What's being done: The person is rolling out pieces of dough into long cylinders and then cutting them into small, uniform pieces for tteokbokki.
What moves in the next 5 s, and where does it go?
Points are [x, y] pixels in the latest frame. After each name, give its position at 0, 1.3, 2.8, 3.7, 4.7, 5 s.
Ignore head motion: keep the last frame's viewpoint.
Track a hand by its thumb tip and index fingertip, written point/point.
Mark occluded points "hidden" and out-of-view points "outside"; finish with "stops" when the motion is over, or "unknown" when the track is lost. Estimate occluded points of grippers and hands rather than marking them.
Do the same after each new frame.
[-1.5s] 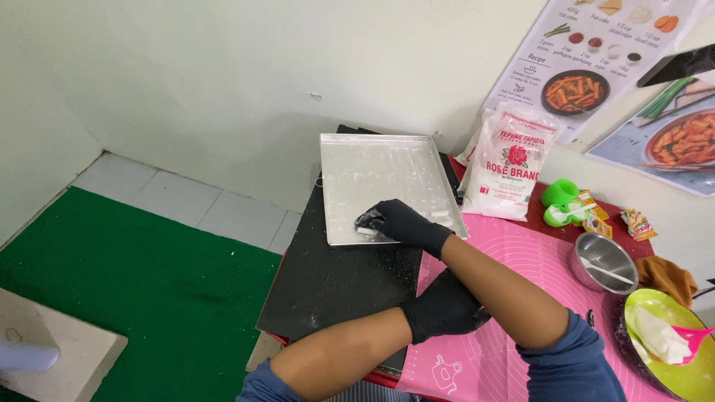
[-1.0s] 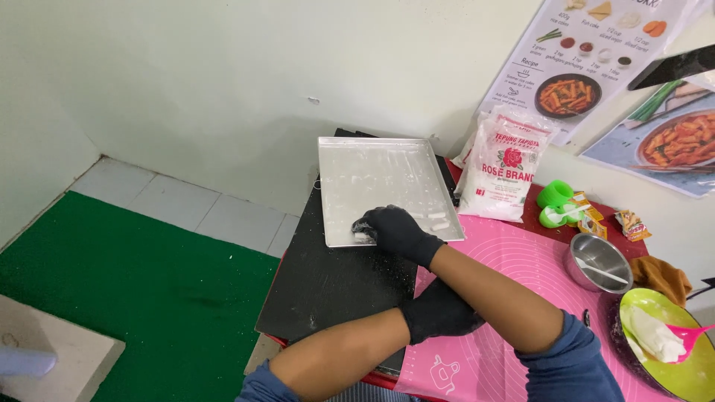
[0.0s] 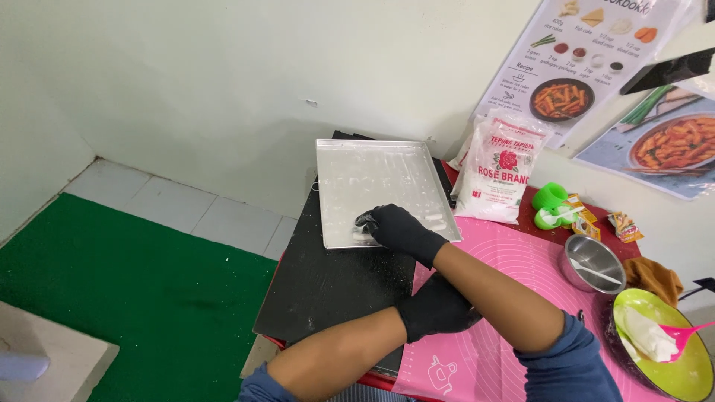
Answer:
short white dough cylinder: hidden [501, 319] [508, 348] [507, 327] [500, 252] [408, 217]
left hand: [485, 303]/[483, 292] [474, 294]/[478, 271] [479, 292]/[486, 270] [477, 295]/[484, 271] [485, 311]/[490, 287] [486, 317]/[489, 293]
right hand: [365, 225]/[362, 224] [506, 332]/[508, 312] [538, 392]/[526, 352] [516, 337]/[516, 314] [499, 266]/[490, 252] [416, 214]/[408, 209]

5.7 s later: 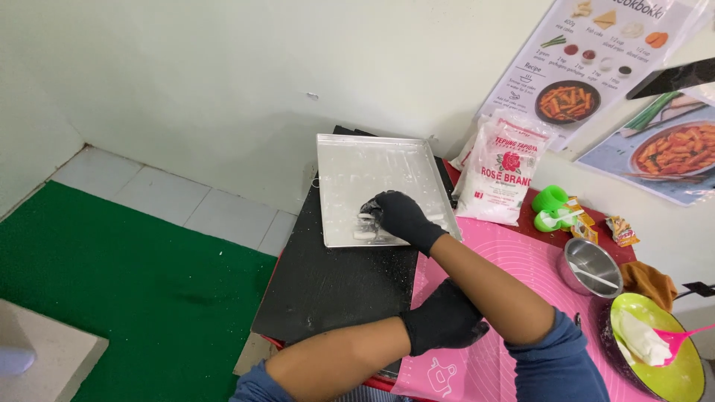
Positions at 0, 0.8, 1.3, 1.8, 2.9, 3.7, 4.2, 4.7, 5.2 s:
small white dough offcut: [476, 291] [476, 291] [476, 291] [476, 291] [476, 291] [477, 293] [483, 296] [527, 281] [522, 291]
left hand: [489, 323]/[483, 311] [489, 325]/[484, 313] [487, 325]/[484, 313] [487, 325]/[485, 314] [471, 284]/[468, 269] [473, 296]/[467, 280] [478, 297]/[475, 283] [480, 302]/[480, 282] [482, 303]/[482, 284]
right hand: [370, 213]/[366, 211] [366, 220]/[367, 217] [369, 214]/[363, 212] [371, 211]/[369, 207] [481, 289]/[485, 271] [471, 296]/[475, 287] [474, 294]/[480, 285] [525, 277]/[521, 268] [538, 279]/[533, 267]

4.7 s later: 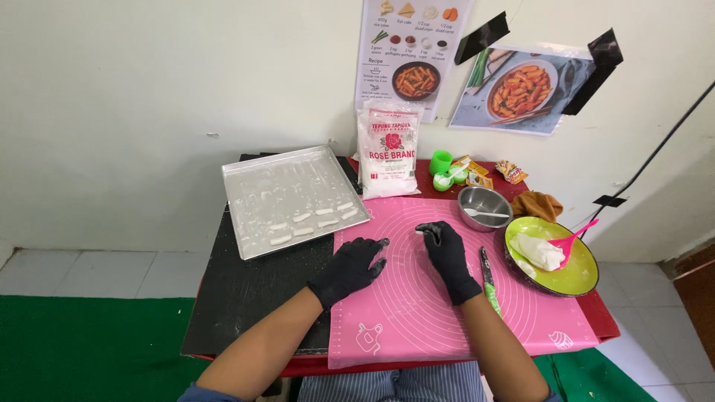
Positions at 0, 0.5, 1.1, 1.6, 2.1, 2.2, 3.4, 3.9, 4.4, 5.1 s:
palm-sized lump of white dough: hidden hidden hidden hidden [522, 258] [521, 257] [469, 241] [420, 235] [425, 213] [412, 229]
left hand: [385, 262]/[383, 246] [387, 263]/[385, 247] [387, 269]/[389, 251] [387, 269]/[387, 251] [387, 271]/[387, 252] [387, 271]/[387, 253] [388, 272]/[389, 253] [387, 269]/[388, 250] [405, 245]/[396, 229] [384, 205]/[397, 201]
right hand: [423, 231]/[419, 225] [433, 229]/[426, 220] [522, 247]/[537, 252] [518, 260]/[528, 248] [515, 265]/[530, 253] [512, 264]/[528, 253] [462, 235]/[460, 230] [417, 244]/[417, 226] [428, 204]/[418, 200] [433, 203]/[417, 224]

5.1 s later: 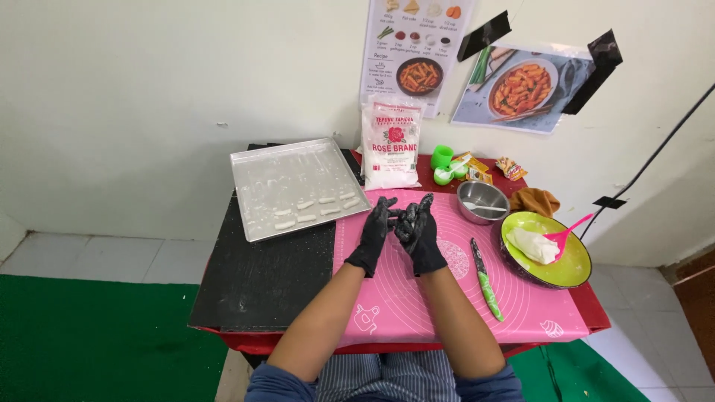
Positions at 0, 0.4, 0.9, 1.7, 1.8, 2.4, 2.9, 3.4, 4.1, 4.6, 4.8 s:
palm-sized lump of white dough: [408, 222] [405, 218] [392, 207] [377, 213] [378, 213] [377, 213] [377, 212] [412, 215] [408, 230] [413, 228] [414, 228]
left hand: [381, 199]/[394, 196] [394, 206]/[400, 199] [366, 193]/[386, 194] [373, 191]/[378, 186] [374, 194]/[378, 186] [370, 195]/[375, 184] [364, 186]/[385, 191] [411, 210]/[415, 194] [401, 208]/[385, 181] stops
right hand: [429, 198]/[412, 218] [428, 193]/[404, 203] [431, 189]/[401, 181] [436, 202]/[413, 186] [440, 200]/[418, 184] [438, 197]/[414, 185] [427, 192]/[399, 189] [422, 203]/[405, 198] [416, 208]/[409, 203] [439, 198]/[419, 214] [438, 199]/[422, 216]

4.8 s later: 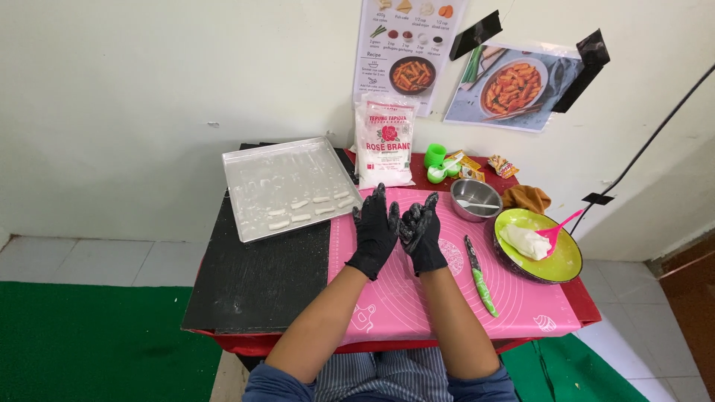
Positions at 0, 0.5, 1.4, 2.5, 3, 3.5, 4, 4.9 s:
palm-sized lump of white dough: [410, 227] [404, 218] [381, 210] hidden [407, 209] [412, 224] stops
left hand: [397, 207]/[381, 185] [371, 197]/[380, 192] [370, 197]/[368, 198] [376, 189]/[380, 210] [403, 218]/[394, 213] [415, 221]/[410, 192] [400, 204]/[393, 181] [386, 206]/[381, 187]
right hand: [434, 198]/[418, 214] [424, 197]/[406, 196] [389, 208]/[381, 197] [436, 194]/[404, 186] [419, 195]/[399, 197] [418, 198]/[405, 200] [421, 203]/[408, 198] [423, 195]/[413, 213]

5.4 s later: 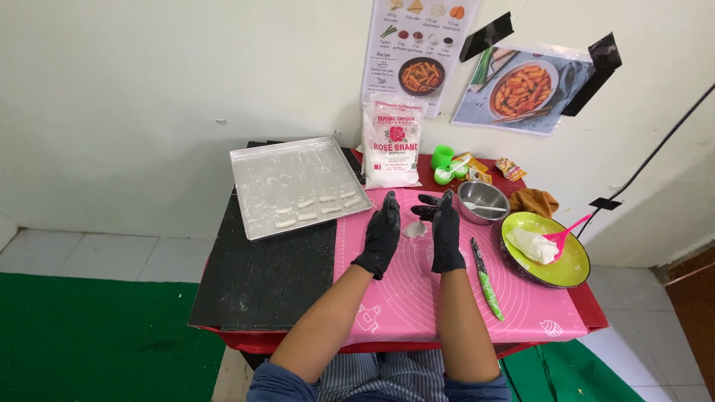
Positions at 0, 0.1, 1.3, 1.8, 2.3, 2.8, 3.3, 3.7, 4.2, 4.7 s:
palm-sized lump of white dough: [414, 229] [414, 229] [414, 229] [416, 228] [423, 227] [414, 233] [423, 270] [420, 258] [417, 244] hidden
left hand: [399, 213]/[397, 195] [398, 214]/[396, 195] [396, 206]/[390, 188] [393, 202]/[384, 187] [377, 199]/[378, 185] [384, 203]/[371, 187] [370, 199]/[375, 188] [369, 200]/[375, 190] [382, 202]/[375, 189] [381, 204]/[378, 189]
right hand: [451, 191]/[420, 193] [447, 192]/[422, 194] [431, 195]/[427, 202] [407, 234]/[410, 219] [415, 187]/[425, 191] [397, 204]/[408, 181] [415, 280]/[414, 250] [411, 277]/[411, 248] [398, 205]/[411, 192] [398, 231]/[400, 217]

